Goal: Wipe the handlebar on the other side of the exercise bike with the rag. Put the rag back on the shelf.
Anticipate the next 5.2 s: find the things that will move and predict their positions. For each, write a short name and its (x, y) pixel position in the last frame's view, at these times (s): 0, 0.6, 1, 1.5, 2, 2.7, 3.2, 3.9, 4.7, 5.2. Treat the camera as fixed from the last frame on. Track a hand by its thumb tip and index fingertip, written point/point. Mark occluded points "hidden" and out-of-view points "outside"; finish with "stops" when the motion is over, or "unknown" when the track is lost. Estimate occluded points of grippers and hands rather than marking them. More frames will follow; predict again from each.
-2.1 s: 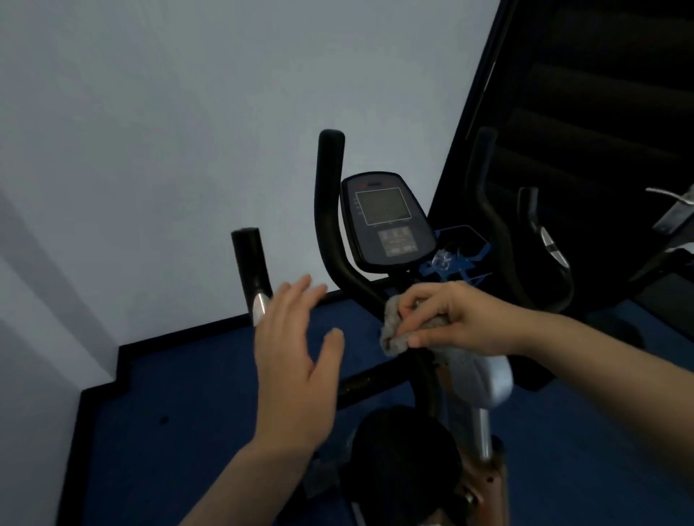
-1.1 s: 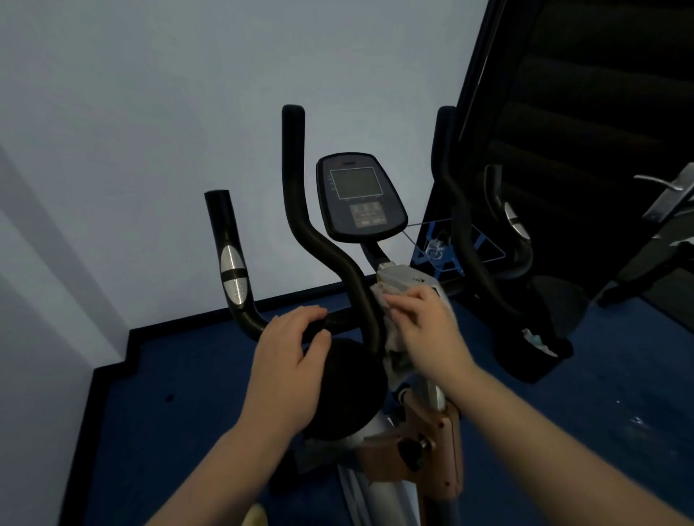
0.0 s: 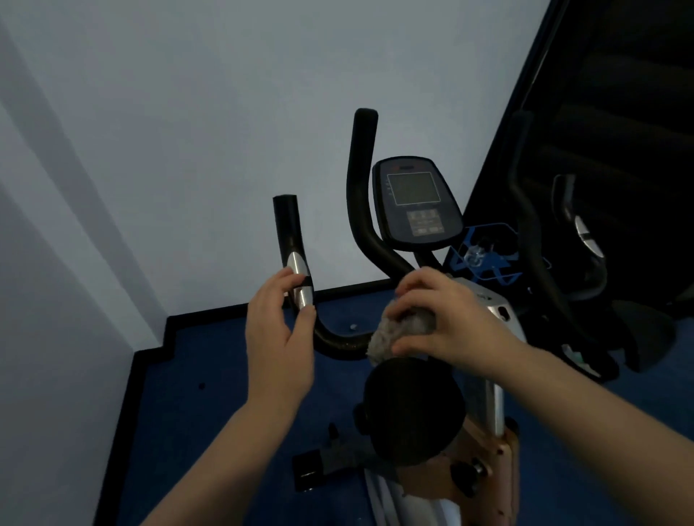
gray rag: (397, 331) (332, 343) (295, 306) (287, 222) (273, 203) (290, 227) (311, 310) (371, 338) (346, 517) hidden
left hand: (309, 303)/(308, 274) (277, 282)/(287, 257) (273, 256)/(283, 224) (258, 227)/(273, 203) (256, 222)/(269, 195) (261, 229)/(274, 204) (292, 286)/(301, 252) (311, 351)/(301, 301) (278, 460)/(309, 437) unknown
right hand: (390, 350)/(386, 321) (336, 348)/(336, 316) (293, 300)/(302, 290) (292, 225)/(292, 220) (263, 198)/(273, 182) (284, 216)/(283, 220) (293, 312)/(308, 326) (384, 340)/(380, 341) (312, 513)/(363, 484) unknown

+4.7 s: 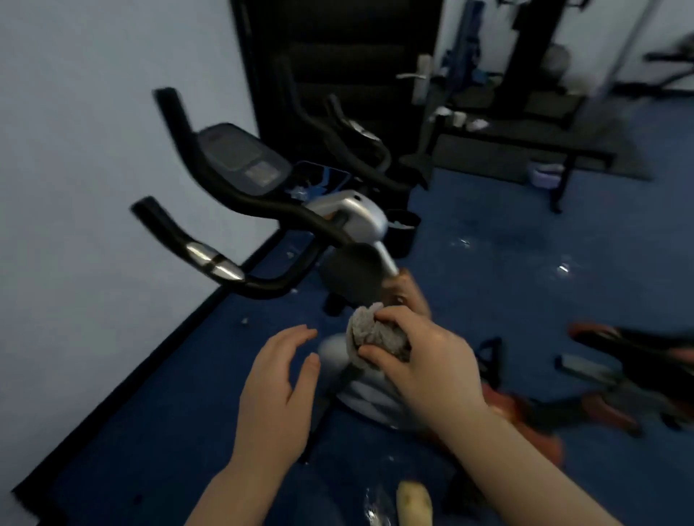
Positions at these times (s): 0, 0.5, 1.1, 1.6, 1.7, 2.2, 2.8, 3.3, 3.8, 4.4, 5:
gray rag: (375, 336) outside outside outside outside outside outside (656, 157) (568, 133) (467, 119) (391, 118)
left hand: (317, 354)/(323, 328) (682, 511)/(683, 474) outside outside outside outside outside (625, 166)/(611, 164) (548, 155)/(538, 155) (446, 128)/(437, 129) (380, 131)/(373, 132)
right hand: (358, 353)/(370, 317) outside outside outside outside outside outside (653, 157)/(644, 151) (563, 130)/(552, 126) (460, 116)/(453, 113) (388, 118)/(386, 113)

